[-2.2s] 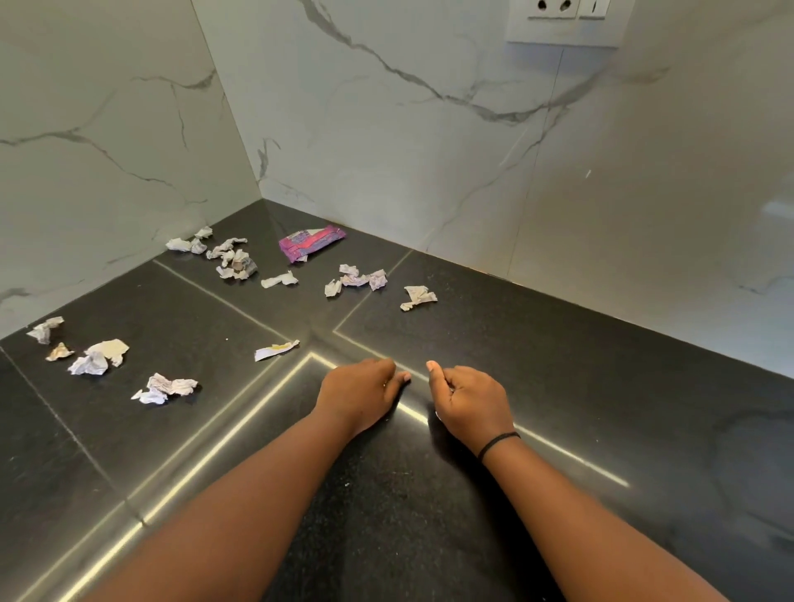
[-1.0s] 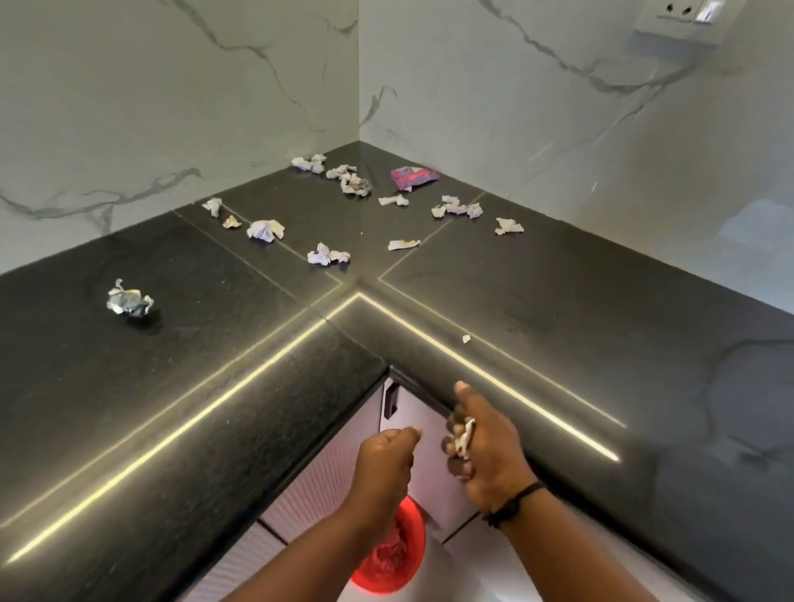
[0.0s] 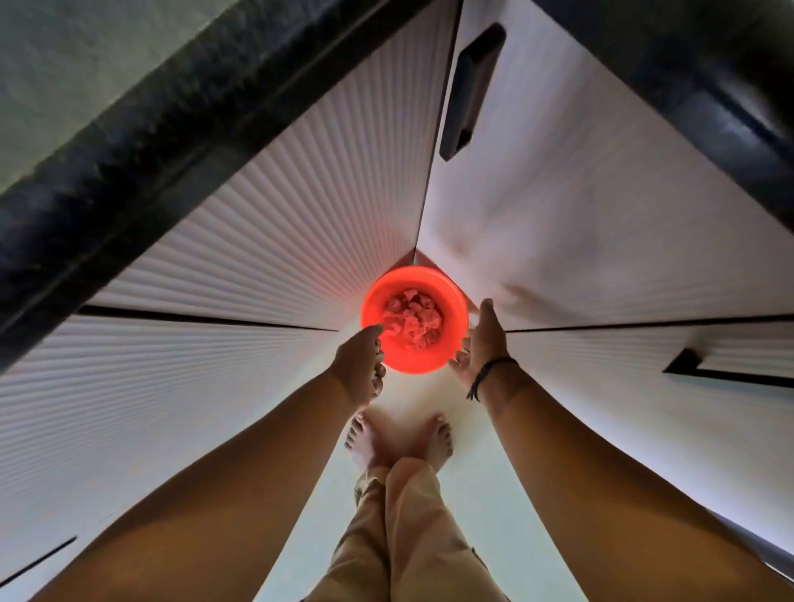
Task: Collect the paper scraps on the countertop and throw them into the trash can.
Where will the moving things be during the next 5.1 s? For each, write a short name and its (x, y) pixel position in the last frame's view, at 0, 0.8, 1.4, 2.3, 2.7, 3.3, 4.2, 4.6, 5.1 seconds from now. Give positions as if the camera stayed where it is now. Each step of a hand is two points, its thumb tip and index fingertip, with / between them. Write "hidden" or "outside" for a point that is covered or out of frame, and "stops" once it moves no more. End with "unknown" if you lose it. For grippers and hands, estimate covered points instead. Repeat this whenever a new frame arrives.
left hand: (386, 329)/(372, 347) (359, 306)/(376, 334) unknown
right hand: (483, 297)/(460, 317) (495, 321)/(476, 340) (363, 266)/(427, 257) outside outside outside outside outside outside

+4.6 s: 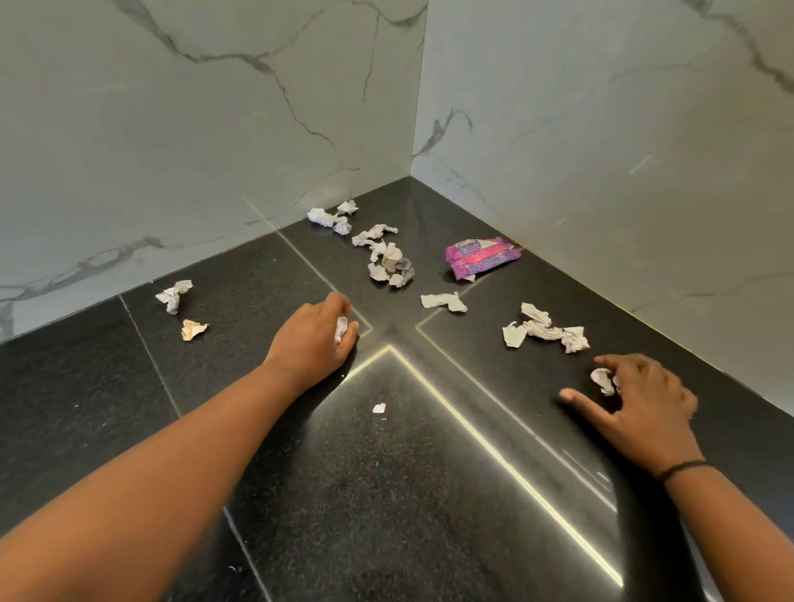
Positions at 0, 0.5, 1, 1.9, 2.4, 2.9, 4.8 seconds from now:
crumpled white paper scrap: (604, 381) (543, 350) hidden hidden hidden hidden hidden
cluster of white paper scraps: (543, 330) (543, 330) (453, 261) hidden hidden hidden hidden
pink and purple wrapper: (481, 257) (481, 257) (445, 237) (432, 301) (444, 468) outside hidden
crumpled grey-white paper bunch: (390, 264) (397, 266) (409, 268) hidden hidden outside hidden
left hand: (356, 324)/(347, 313) (417, 283)/(393, 243) (438, 292)/(412, 254) (410, 316)/(391, 325) (388, 479)/(364, 496) outside unknown
right hand: (567, 388)/(596, 371) (499, 350)/(551, 299) (435, 275)/(439, 238) (430, 308)/(436, 304) (437, 490)/(434, 462) outside unknown

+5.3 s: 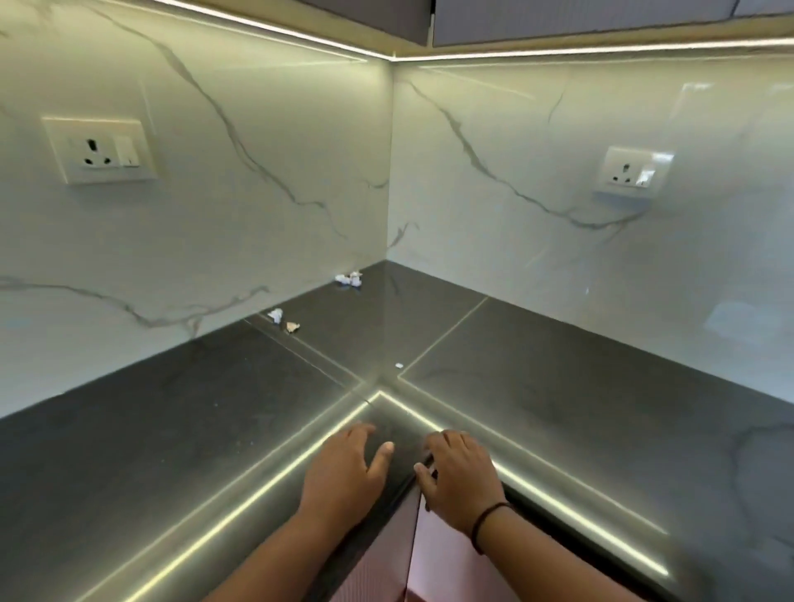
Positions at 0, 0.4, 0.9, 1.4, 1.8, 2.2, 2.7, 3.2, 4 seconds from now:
crumpled white paper clump: (349, 279) (349, 279) (349, 279) (345, 279) (345, 289) (373, 327) (434, 377) (469, 462) outside
left hand: (419, 449)/(405, 429) (336, 405)/(309, 389) (320, 335)/(281, 325) (309, 307)/(295, 308) (309, 305)/(299, 317) (331, 327)/(322, 337) (403, 376)/(392, 387) (440, 442)/(441, 468) outside
right hand: (414, 462)/(420, 448) (414, 395)/(435, 371) (378, 328)/(399, 311) (335, 283)/(352, 270) (341, 284)/(346, 287) (371, 325)/(382, 334) (428, 373)/(444, 382) (462, 439)/(463, 454) outside

